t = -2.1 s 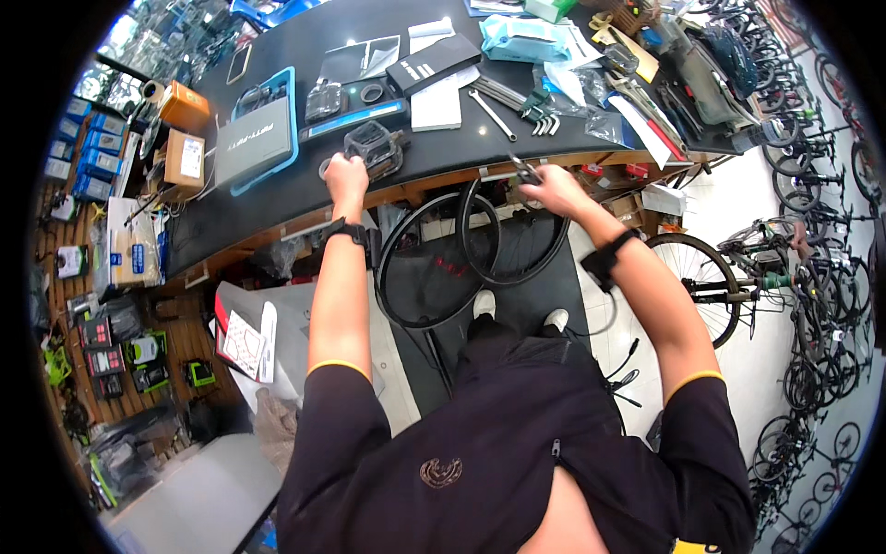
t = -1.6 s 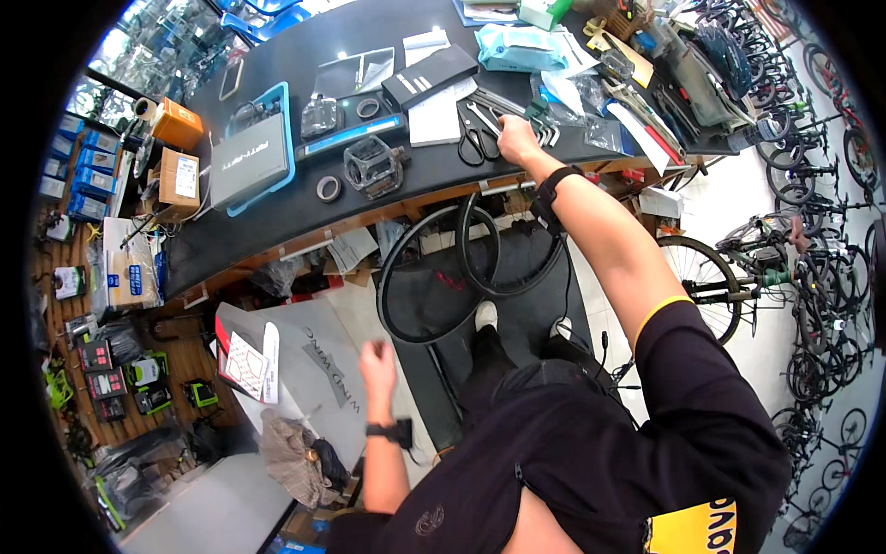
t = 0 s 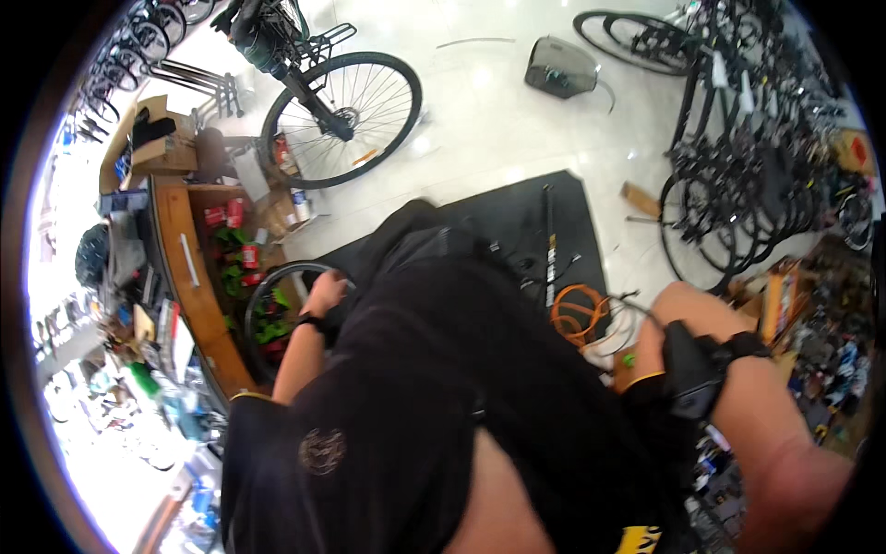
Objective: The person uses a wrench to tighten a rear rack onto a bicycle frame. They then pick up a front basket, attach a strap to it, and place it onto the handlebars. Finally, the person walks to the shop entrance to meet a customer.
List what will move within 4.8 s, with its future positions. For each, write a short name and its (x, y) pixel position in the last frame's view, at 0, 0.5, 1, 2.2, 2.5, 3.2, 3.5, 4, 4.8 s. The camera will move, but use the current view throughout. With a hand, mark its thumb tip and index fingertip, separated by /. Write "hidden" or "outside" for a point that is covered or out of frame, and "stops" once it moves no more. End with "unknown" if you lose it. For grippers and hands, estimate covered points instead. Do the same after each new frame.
black wire mesh bicycle basket: (561, 68) (561, 68) (561, 68) (547, 71) (540, 56) (510, 14) (498, 6) outside (454, 238)
dark green cable lock: (595, 82) (595, 82) (595, 82) (576, 82) (574, 55) outside outside outside hidden
small light blue U-lock: hidden (558, 60) (558, 60) (548, 63) (537, 46) (495, 6) outside outside (457, 256)
left hand: (341, 280)/(340, 280) (380, 172)/(379, 176) (400, 82)/(399, 89) (483, 145)/(476, 156) (460, 99)/(450, 104) (487, 51)/(476, 46) (484, 47)/(475, 39) (500, 48)/(487, 45) (516, 265)/(507, 263)

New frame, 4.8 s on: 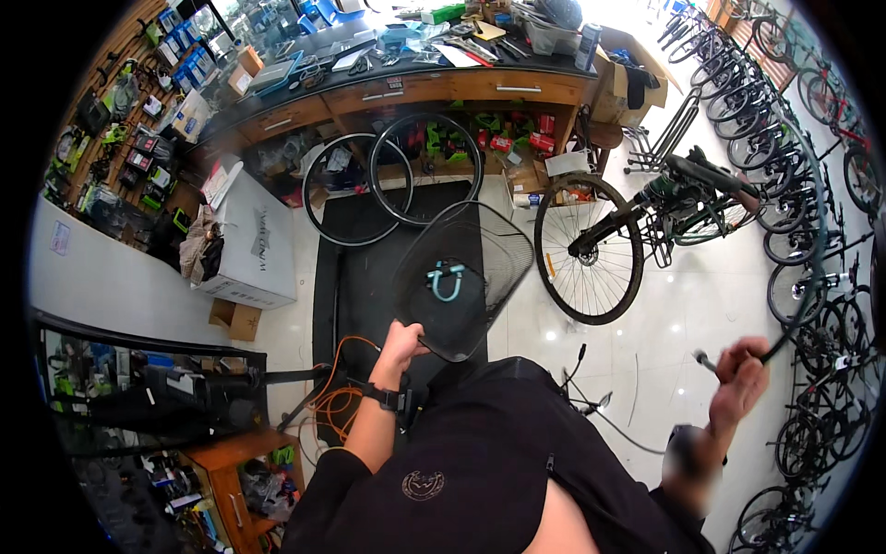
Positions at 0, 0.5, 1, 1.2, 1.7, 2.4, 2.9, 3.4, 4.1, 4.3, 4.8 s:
black wire mesh bicycle basket: (461, 280) (368, 235) (356, 156) (355, 132) (379, 91) (395, 79) (390, 90) (383, 100) (393, 64) (399, 56) (460, 52)
dark green cable lock: (817, 270) (471, 69) (438, 44) (429, 47) (432, 67) (443, 55) (443, 55) (443, 55) (443, 55) (443, 55) hidden
small light blue U-lock: (446, 281) (370, 241) (368, 157) (366, 132) (388, 89) (384, 119) (399, 136) (409, 87) (508, 62) (505, 54) hidden
left hand: (424, 328)/(426, 324) (361, 302)/(368, 299) (356, 239)/(357, 238) (355, 213)/(357, 213) (368, 161)/(369, 165) (386, 128)/(383, 128) (375, 146)/(370, 138) (367, 148)/(369, 144) (369, 115)/(368, 118) (371, 98)/(367, 102) (421, 91)/(429, 88)
right hand: (759, 358)/(735, 349) (483, 87)/(496, 88) (443, 45)/(452, 44) (440, 48)/(445, 47) (446, 67)/(449, 64) (394, 131)/(389, 120) (382, 141)/(396, 122) (400, 75)/(401, 84) (509, 64)/(505, 50) (509, 56)/(515, 44) (468, 87)/(490, 83)

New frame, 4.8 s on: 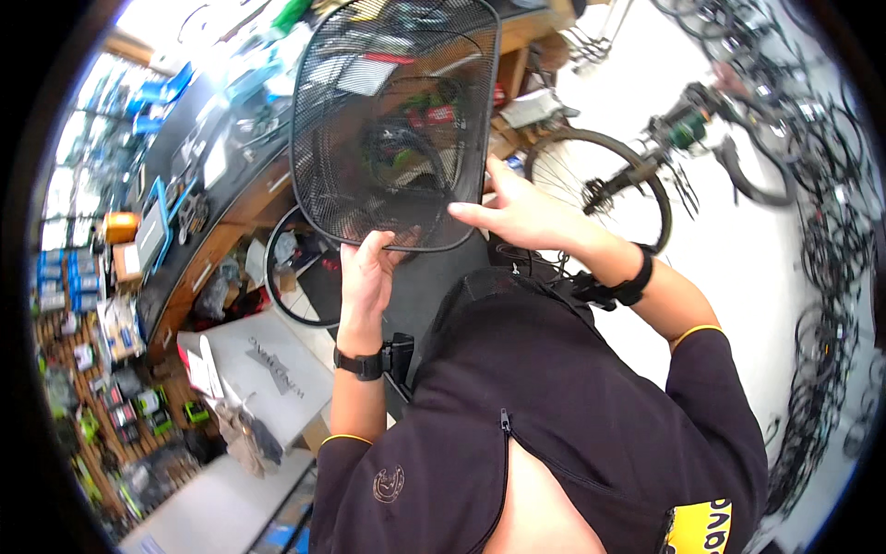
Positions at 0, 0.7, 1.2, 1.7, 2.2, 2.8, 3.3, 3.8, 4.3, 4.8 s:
black wire mesh bicycle basket: (395, 125) (620, 273) (707, 300) (729, 245) (724, 214) (715, 213) (716, 214) (716, 213) (717, 216) (726, 216)
left hand: (383, 234)/(386, 214) (503, 271)/(500, 238) (651, 331)/(650, 305) (720, 293)/(717, 279) (731, 267)/(725, 262) (728, 264)/(724, 259) (723, 267)/(727, 267) (717, 268)/(719, 268) (724, 270)/(725, 267) (740, 262)/(737, 258)
right hand: (463, 204)/(474, 153) (692, 302)/(698, 286) (758, 273)/(762, 260) (759, 245)/(755, 236) (740, 194)/(734, 188) (721, 183)/(714, 178) (719, 182)/(712, 179) (721, 182)/(715, 180) (720, 183)/(715, 182) (731, 182)/(725, 182)

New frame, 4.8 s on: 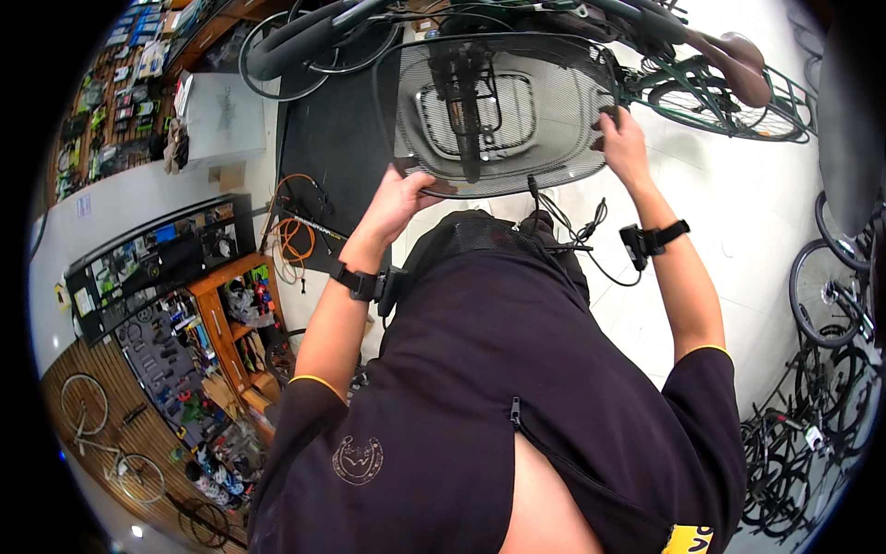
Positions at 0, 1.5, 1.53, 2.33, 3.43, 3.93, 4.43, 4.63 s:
black wire mesh bicycle basket: (496, 115) (478, 103) (478, 103) (481, 98) (494, 109) (531, 131) (543, 156) (535, 138)
left hand: (434, 172)/(443, 168) (416, 157)/(427, 157) (414, 157)/(425, 159) (398, 137)/(392, 139) (425, 154)/(412, 132) (373, 128)/(386, 127) (377, 188)/(379, 189) (374, 192)/(374, 193)
right hand: (604, 115)/(602, 116) (577, 101)/(582, 104) (574, 101)/(579, 105) (571, 110)/(577, 97) (585, 158)/(582, 160) (578, 175)/(588, 171) (577, 185)/(580, 190) (578, 180)/(574, 183)

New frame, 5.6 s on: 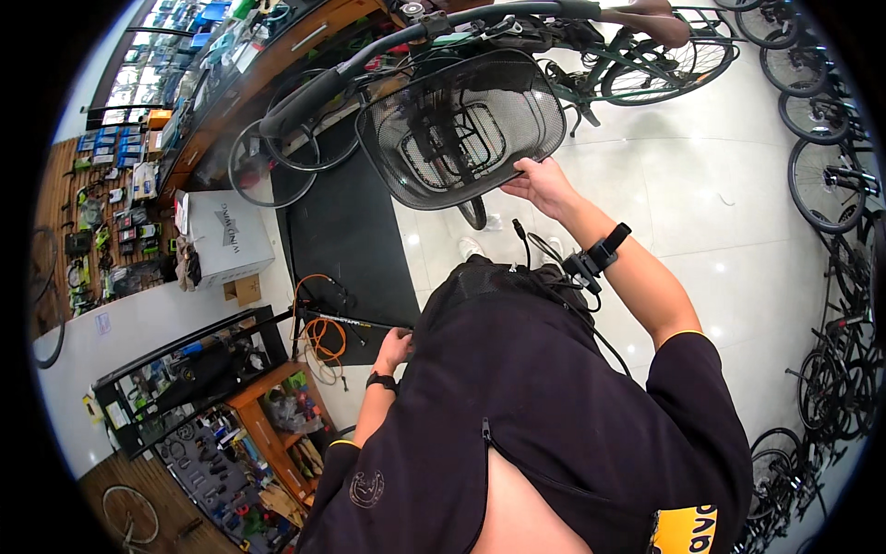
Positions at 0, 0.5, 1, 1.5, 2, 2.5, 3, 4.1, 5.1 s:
black wire mesh bicycle basket: (461, 129) (464, 129) (476, 129) (502, 129) (604, 198) (605, 255) (599, 224) (629, 238) (563, 235)
left hand: (411, 334)/(409, 331) (418, 322)/(412, 317) (420, 331)/(416, 329) (411, 336)/(408, 333) (401, 303)/(400, 298) (360, 367)/(360, 371) (339, 440)/(342, 440) (498, 206)/(506, 203) (568, 202)/(596, 182)
right hand: (516, 165)/(509, 163) (521, 153)/(512, 168) (535, 151)/(529, 162) (557, 157)/(549, 161) (637, 222)/(633, 227) (621, 278)/(633, 281) (607, 263)/(614, 261) (680, 335)/(693, 324) (682, 378)/(698, 357)

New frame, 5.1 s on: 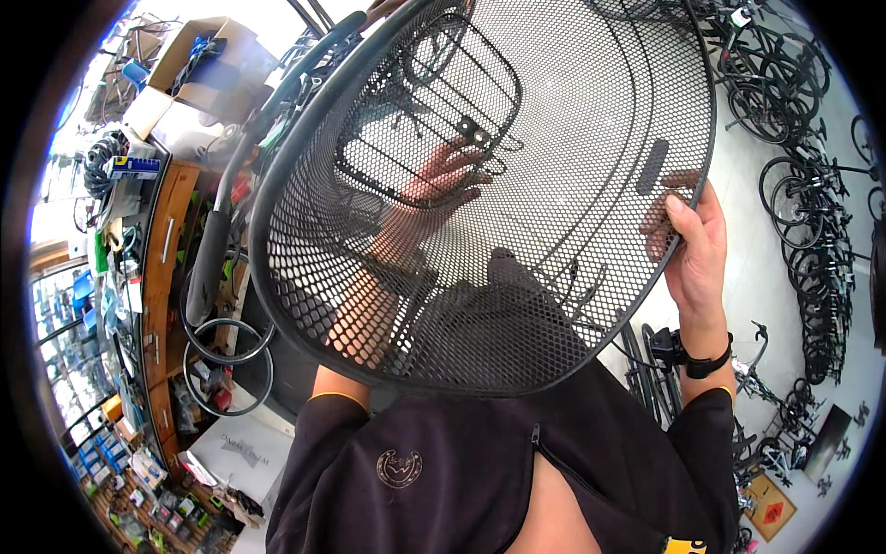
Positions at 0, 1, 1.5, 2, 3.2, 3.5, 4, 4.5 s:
black wire mesh bicycle basket: (485, 187) (522, 179) (574, 174) (546, 184) (550, 133) (550, 133) (550, 133) hidden
left hand: (464, 171)/(469, 139) (472, 186)/(478, 170) (371, 224)/(375, 219) (355, 228)/(363, 224) (407, 383)/(408, 388) (438, 275)/(437, 277) (465, 239)/(457, 241) (490, 146)/(488, 154)
right hand: (676, 195)/(670, 171) (690, 196)/(681, 183) (693, 217)/(693, 205) (647, 207)/(651, 208) (578, 200)/(576, 202) (672, 239)/(670, 242) (656, 294)/(652, 296) (671, 179)/(671, 180)

